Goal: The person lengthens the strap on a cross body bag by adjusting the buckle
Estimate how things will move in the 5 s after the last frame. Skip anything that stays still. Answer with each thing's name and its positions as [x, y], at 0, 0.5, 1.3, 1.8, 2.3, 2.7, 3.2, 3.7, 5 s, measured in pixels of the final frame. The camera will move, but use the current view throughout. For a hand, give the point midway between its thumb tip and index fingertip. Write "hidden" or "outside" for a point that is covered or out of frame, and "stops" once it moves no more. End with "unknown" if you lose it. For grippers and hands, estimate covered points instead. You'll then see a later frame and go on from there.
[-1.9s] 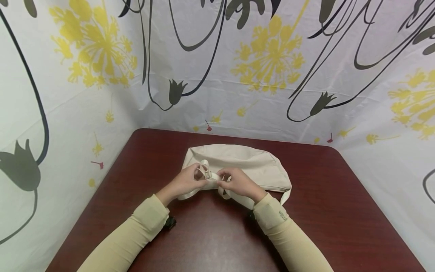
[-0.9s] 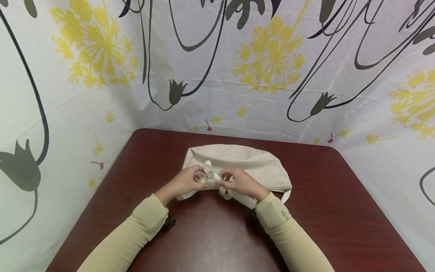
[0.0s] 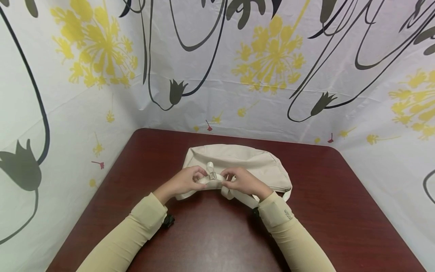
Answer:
right hand: [225, 182] [225, 183] [228, 182] [229, 182] [231, 181] stops

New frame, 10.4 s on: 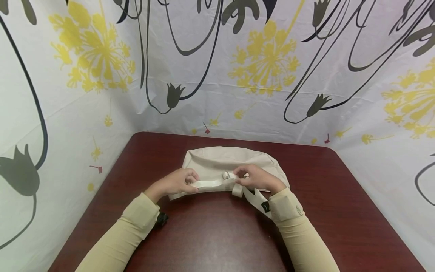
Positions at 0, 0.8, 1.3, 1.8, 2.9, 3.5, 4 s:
left hand: [201, 187] [200, 187] [196, 199] [191, 207] [199, 189] [202, 180] unknown
right hand: [238, 180] [243, 181] [260, 195] [292, 211] [311, 206] [297, 200] unknown

